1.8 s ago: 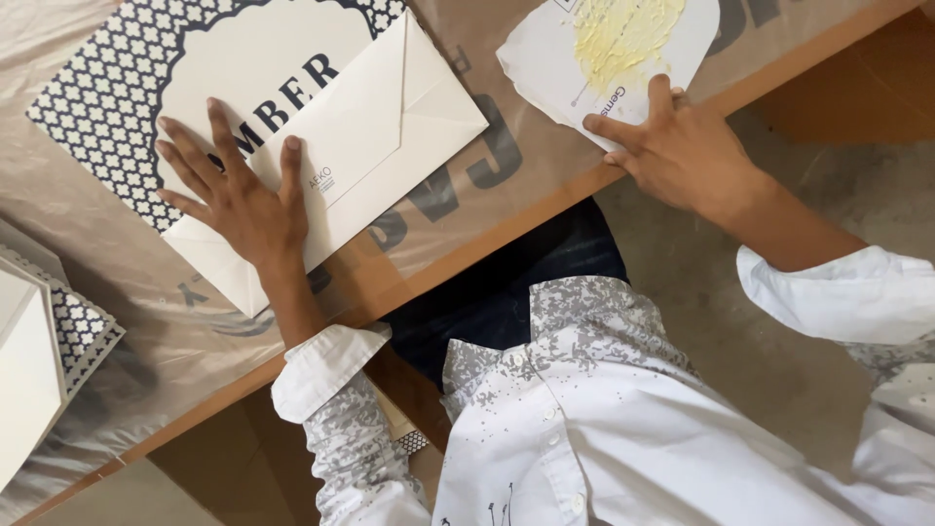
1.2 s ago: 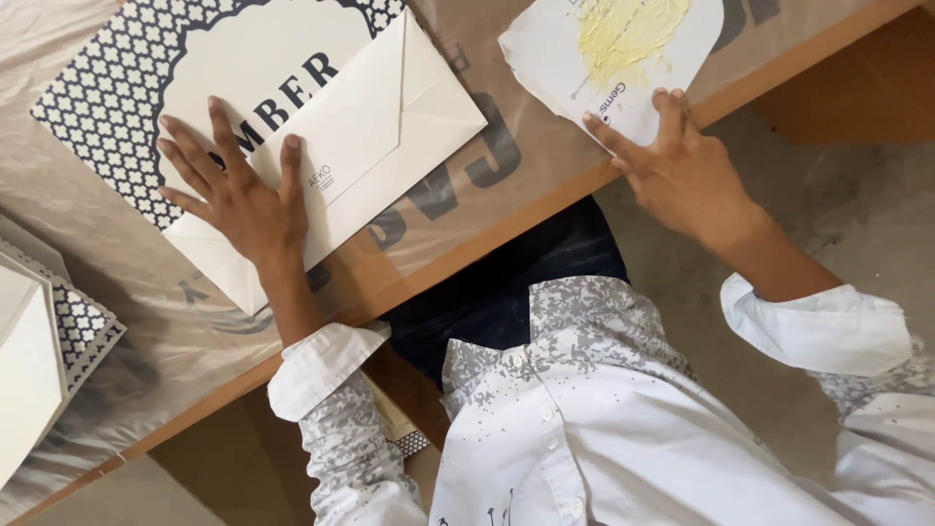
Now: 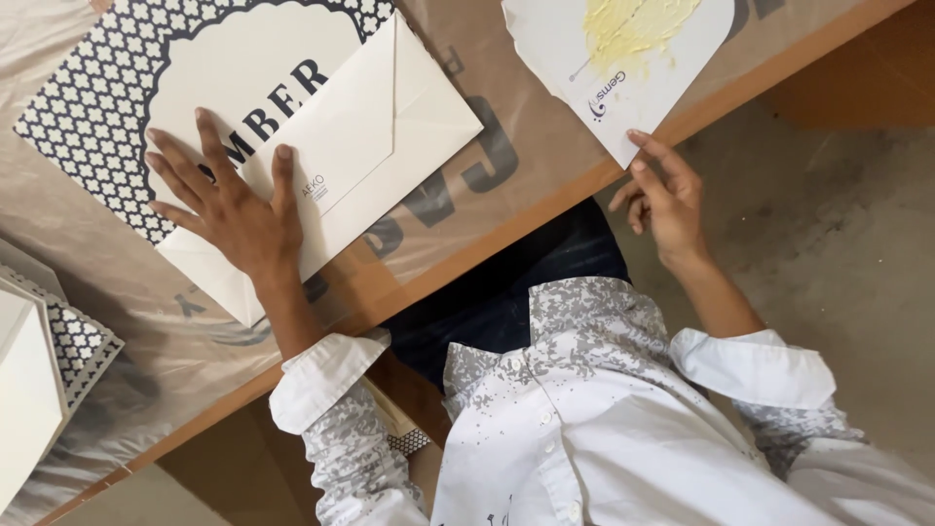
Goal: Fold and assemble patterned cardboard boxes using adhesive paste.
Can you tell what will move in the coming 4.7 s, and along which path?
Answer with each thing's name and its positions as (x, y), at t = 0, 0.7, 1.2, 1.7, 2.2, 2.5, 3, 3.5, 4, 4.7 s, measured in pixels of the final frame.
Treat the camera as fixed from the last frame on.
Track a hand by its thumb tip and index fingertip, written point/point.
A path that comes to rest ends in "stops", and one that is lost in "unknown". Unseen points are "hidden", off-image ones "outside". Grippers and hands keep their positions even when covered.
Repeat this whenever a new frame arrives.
white paper sheet smeared with yellow paste: (619, 51) (620, 63) (618, 64) (635, 62) (636, 64) (641, 59) (620, 57) (630, 61) stops
right hand: (636, 162)/(626, 137) (626, 157)/(655, 116) (621, 159)/(679, 80) (615, 156)/(665, 95) (618, 154)/(645, 121) (626, 157)/(647, 138) (646, 75)/(639, 55) (615, 29)/(591, 17) (577, 62)/(583, 15) (572, 58)/(575, 0)

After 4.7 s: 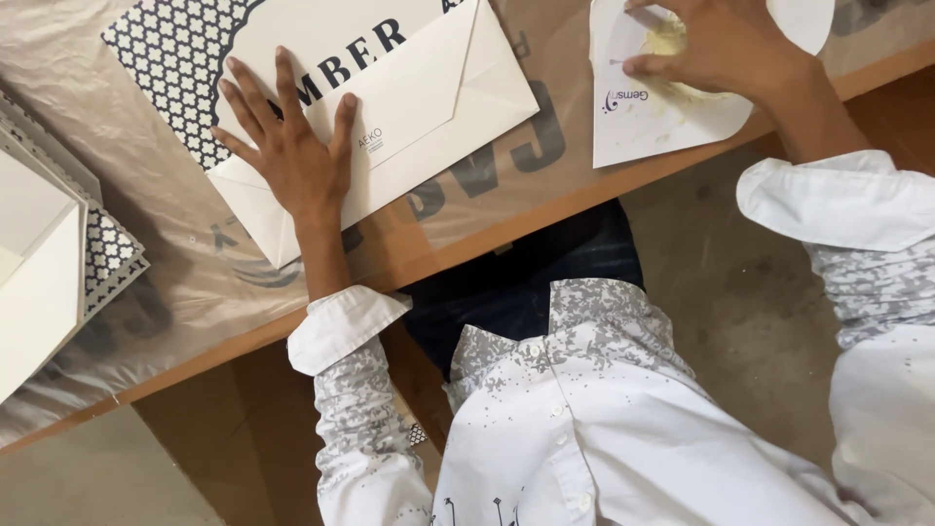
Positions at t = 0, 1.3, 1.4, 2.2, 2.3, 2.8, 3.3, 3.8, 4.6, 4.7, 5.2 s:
white paper sheet smeared with yellow paste: (695, 70) (689, 52) (688, 50) (639, 34) stops
patterned AMBER paper bag: (329, 80) (329, 80) (329, 80) (329, 80) (329, 80) (339, 85) (333, 100) (342, 105) (340, 111) (340, 111) (329, 115)
left hand: (354, 97)/(281, 51) (364, 102)/(289, 58) (363, 95)/(290, 51) (364, 94)/(291, 50) (361, 93)/(288, 50) (356, 95)/(288, 55) (469, 176)/(394, 111) (444, 236)/(372, 183) (396, 211)/(314, 195) (388, 205)/(309, 191) (338, 181)/(254, 188)
right hand: (629, 63)/(639, 11) (630, 64)/outside (634, 60)/outside (578, 2)/outside outside (408, 41)/(421, 90) (411, 51)/(376, 65) (408, 51)/(384, 62) (385, 66)/(371, 80) (384, 65)/(372, 83) (386, 79)/(367, 93)

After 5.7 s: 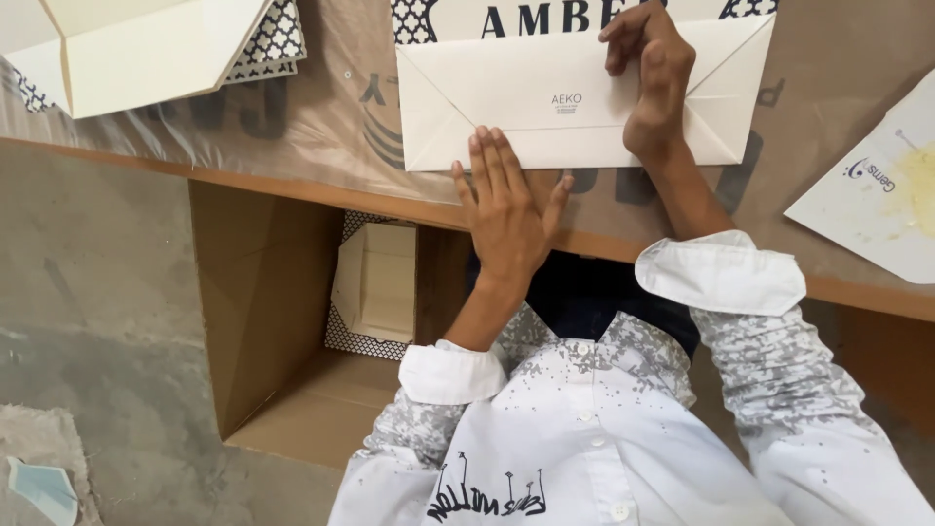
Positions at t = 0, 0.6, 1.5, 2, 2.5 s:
patterned AMBER paper bag: (576, 61) (583, 56) (564, 53) (578, 38) (573, 31)
left hand: (566, 175)/(489, 131) (534, 172)/(506, 122) (652, 190)/(641, 110) (624, 152)/(609, 94) (659, 168)/(675, 99)
right hand: (662, 48)/(610, 40) (680, 29)/(623, 35) outside/(793, 20) (666, 106)/(790, 22) (685, 97)/(832, 25)

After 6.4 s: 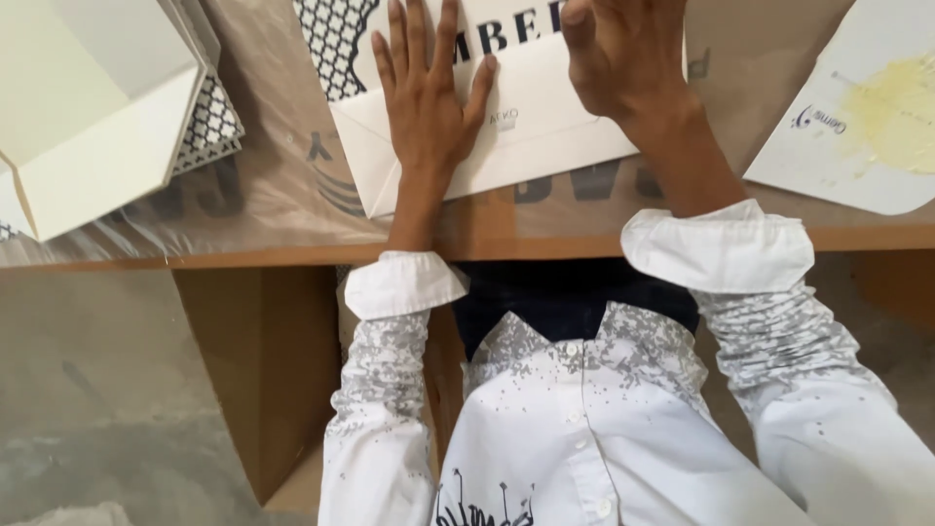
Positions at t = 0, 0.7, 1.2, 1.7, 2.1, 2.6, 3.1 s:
left hand: (490, 63)/outside (489, 62)/outside (341, 101)/(361, 18) (514, 67)/outside (490, 51)/outside (542, 26)/outside (466, 32)/outside
right hand: (558, 24)/(575, 21) (506, 50)/outside (490, 41)/outside (515, 26)/outside (531, 23)/outside (605, 10)/outside (539, 14)/outside

